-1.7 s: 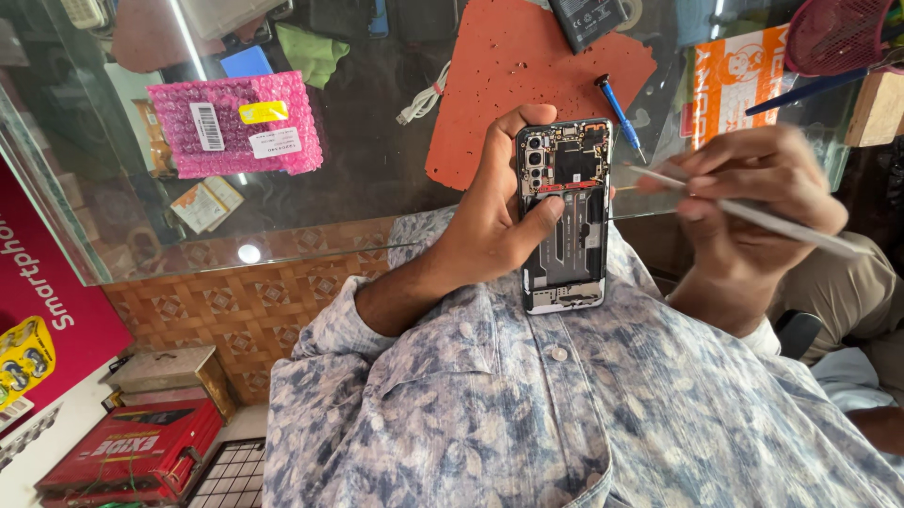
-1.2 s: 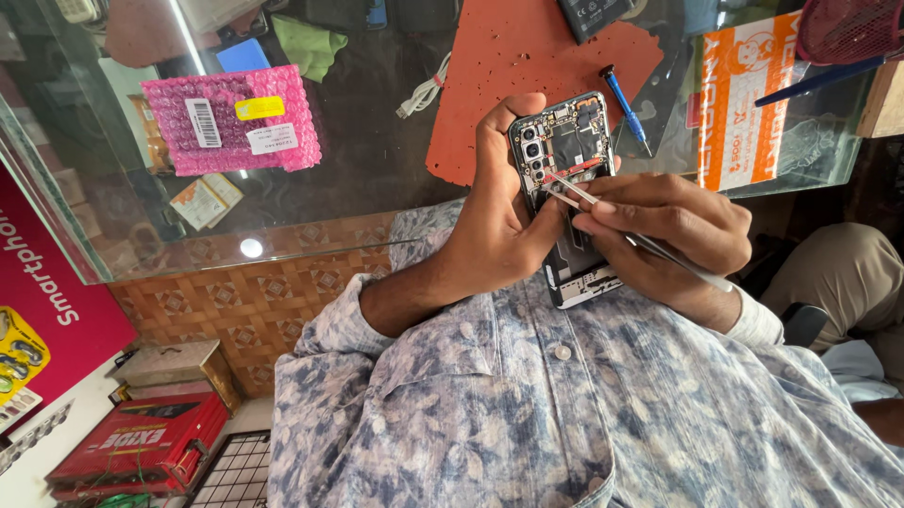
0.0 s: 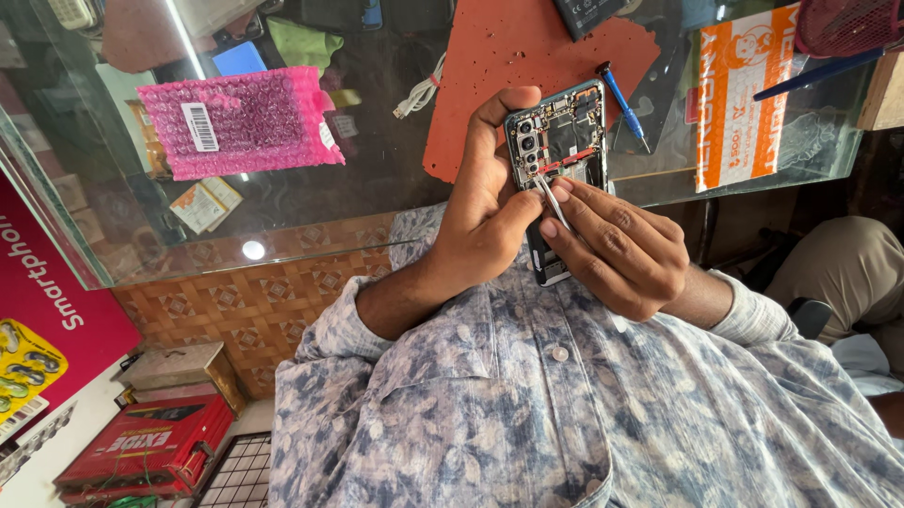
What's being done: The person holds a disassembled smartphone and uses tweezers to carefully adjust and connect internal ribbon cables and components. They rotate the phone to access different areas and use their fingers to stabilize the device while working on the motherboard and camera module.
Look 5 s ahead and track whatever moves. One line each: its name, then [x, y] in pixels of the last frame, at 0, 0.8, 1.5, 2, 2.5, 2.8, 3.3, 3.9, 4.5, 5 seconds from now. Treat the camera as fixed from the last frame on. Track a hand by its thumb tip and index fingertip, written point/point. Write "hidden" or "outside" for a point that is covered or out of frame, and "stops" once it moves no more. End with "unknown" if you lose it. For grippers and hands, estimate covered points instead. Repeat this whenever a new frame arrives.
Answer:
metal tweezers: [571, 229] [662, 226] [644, 222] [619, 228] [617, 232] [620, 240] [625, 245] [604, 265] [589, 265] [590, 265]
left hand: [529, 196]/[523, 102] [527, 203]/[528, 81] [520, 201]/[513, 85] [520, 207]/[511, 90] [527, 216]/[516, 100] [529, 225]/[517, 109] [528, 234]/[516, 122] [524, 246]/[513, 104] stops
right hand: [554, 225]/[556, 211] [613, 213]/[645, 199] [588, 199]/[627, 191] [569, 209]/[623, 216] [573, 222]/[613, 215] [575, 231]/[619, 221] [578, 243]/[616, 224] [566, 269]/[600, 262] [555, 271]/[595, 265] [555, 271]/[593, 268]

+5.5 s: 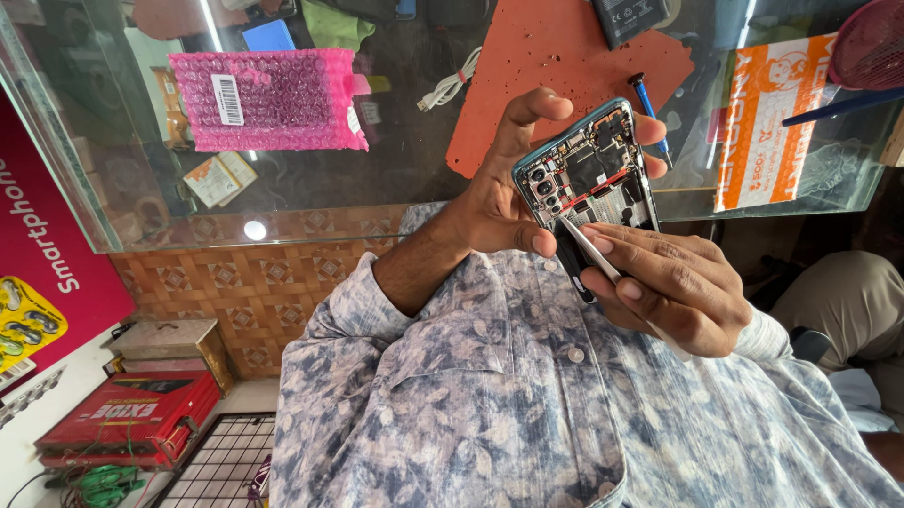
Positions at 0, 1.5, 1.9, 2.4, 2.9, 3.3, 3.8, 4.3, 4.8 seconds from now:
disassembled smartphone: [589, 200] [592, 196] [582, 214] [584, 215] [582, 214] [580, 214] [585, 224] stops
metal tweezers: [620, 278] [648, 281] [772, 243] [785, 257] [751, 260] [716, 273] [762, 213] [763, 225] [763, 227]
left hand: [554, 247]/[564, 107] [554, 239]/[568, 105] [569, 203]/[595, 106] [602, 208]/[582, 124] [600, 210]/[579, 121] [599, 204]/[577, 126] [600, 216]/[587, 130] stops
right hand: [585, 281]/[626, 278] [617, 284]/[664, 272] [726, 217]/[761, 215] [710, 221]/[768, 225] [697, 207]/[729, 228] [675, 216]/[697, 241] [703, 203]/[746, 196] [707, 215]/[748, 206] [707, 216]/[752, 205]

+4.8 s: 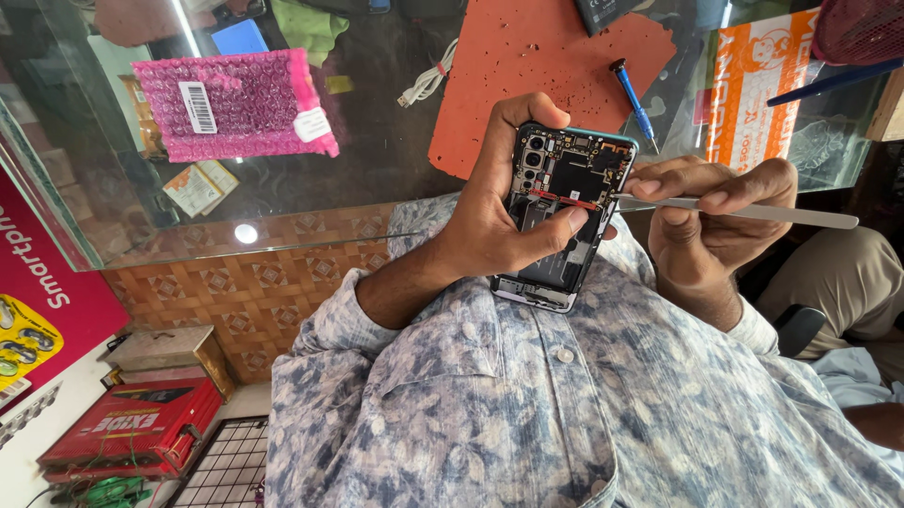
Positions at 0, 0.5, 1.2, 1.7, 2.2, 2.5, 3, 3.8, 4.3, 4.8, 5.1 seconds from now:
metal tweezers: [736, 210] [735, 197] [752, 154] [749, 172] [742, 205] [745, 198] [748, 237] [764, 229] [766, 189] [740, 223] [776, 202]
left hand: [577, 212]/[554, 127] [574, 201]/[560, 106] [556, 178]/[581, 109] [568, 192]/[545, 107] [571, 190]/[543, 130] [571, 191]/[547, 131] [575, 196]/[552, 135] [579, 200]/[555, 139] [578, 199]/[554, 138] stops
right hand: [680, 202]/[725, 188] [674, 190]/[717, 174] [669, 154]/[715, 151] [674, 170]/[730, 155] [677, 190]/[725, 184] [679, 188]/[726, 179] [671, 212]/[722, 213] [691, 208]/[732, 198] [706, 168]/[730, 161] [689, 184]/[684, 195] [730, 196]/[764, 179]

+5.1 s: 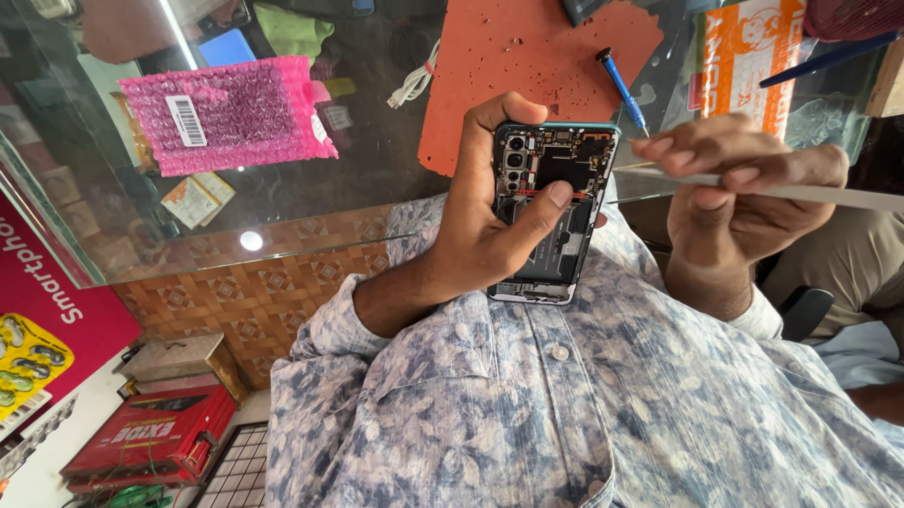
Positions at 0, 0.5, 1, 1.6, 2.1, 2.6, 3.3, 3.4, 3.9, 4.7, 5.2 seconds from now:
disassembled smartphone: [549, 212] [536, 163] [547, 158] [560, 160] [545, 198] [532, 226] [538, 234] [540, 235] [543, 230] stops
metal tweezers: [763, 188] [694, 177] [624, 185] [605, 132] [666, 127] [729, 189] [710, 178] [709, 155] [718, 163] [711, 130] [703, 125]
left hand: [564, 187]/[536, 125] [554, 166]/[512, 111] [562, 172]/[537, 148] [578, 189]/[563, 154] [539, 150]/[510, 97] [535, 175]/[519, 119] [547, 187]/[540, 125] [556, 187]/[550, 122] [560, 185]/[553, 120] [567, 176]/[560, 114] [560, 181]/[553, 114]
right hand: [716, 184]/[751, 165] [678, 196]/[657, 185] [586, 144]/[607, 144] [585, 145]/[621, 124] [666, 138]/[632, 141] [688, 202]/[671, 173] [677, 186]/[692, 160] [685, 168]/[688, 143] [691, 183]/[699, 157] [677, 156]/[684, 130] [713, 139]/[687, 131]

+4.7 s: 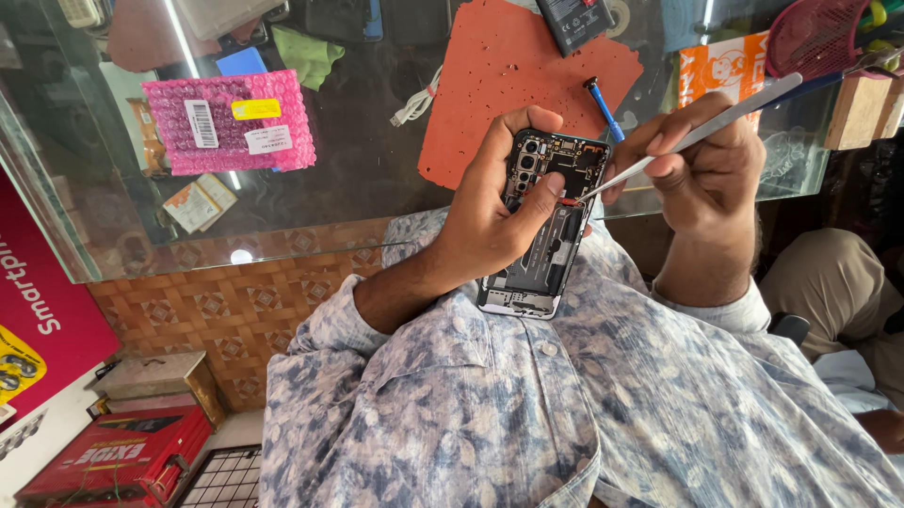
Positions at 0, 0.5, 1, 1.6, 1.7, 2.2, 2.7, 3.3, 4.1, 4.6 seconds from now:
disassembled smartphone: [542, 223] [544, 221] [544, 187] [578, 207] [580, 201] [569, 195] [547, 190] [550, 197] [535, 191] [533, 190]
metal tweezers: [688, 140] [680, 135] [637, 226] [640, 213] [642, 210] [650, 207] [675, 209] [754, 121] [697, 146] [675, 143]
left hand: [562, 179]/[557, 124] [556, 183]/[550, 124] [544, 202]/[527, 166] [582, 235]/[570, 224] [576, 235]/[568, 219] [566, 220]/[551, 212] [546, 200]/[523, 163] [549, 188]/[534, 149] [539, 152]/[529, 105] [538, 151]/[526, 106]
right hand: [660, 163]/[665, 141] [689, 146]/[668, 141] [564, 203]/[603, 195] [584, 193]/[608, 197] [588, 188]/[613, 199] [593, 184]/[604, 189] [597, 187]/[622, 171] [722, 154]/[692, 142] [637, 150]/[676, 129] [615, 133]/[641, 130]

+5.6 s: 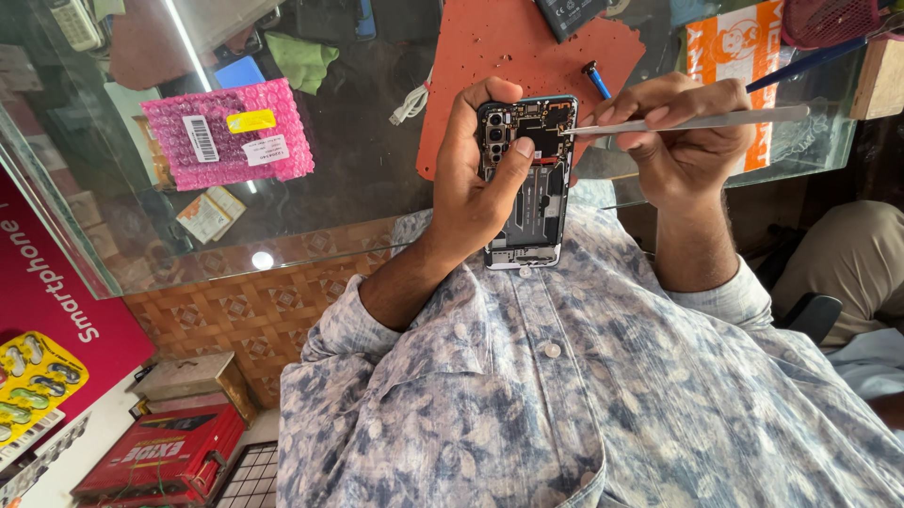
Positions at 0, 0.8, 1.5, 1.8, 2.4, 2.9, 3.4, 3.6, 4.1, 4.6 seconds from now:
disassembled smartphone: [527, 182] [528, 180] [532, 184] [523, 181] [512, 140] [511, 133] [505, 127] [506, 140] [533, 190] [542, 182]
metal tweezers: [686, 123] [674, 115] [663, 104] [657, 95] [626, 76] [623, 69] [619, 69] [615, 89] [736, 131] [736, 130]
left hand: [529, 143]/[515, 96] [529, 142]/[515, 95] [537, 144]/[522, 91] [546, 142]/[502, 74] [533, 105]/[508, 41] [529, 95]/[507, 28] [521, 97]/[485, 23] [520, 116]/[482, 49] [559, 178]/[533, 100] [566, 180]/[547, 83]
right hand: [628, 133]/[664, 110] [629, 129]/[661, 104] [642, 121]/[658, 97] [653, 105]/[660, 85] [596, 84]/[602, 75] [594, 80]/[597, 70] [604, 75]/[607, 66] [609, 92]/[612, 78] [687, 134]/[703, 111] [672, 125]/[691, 110]

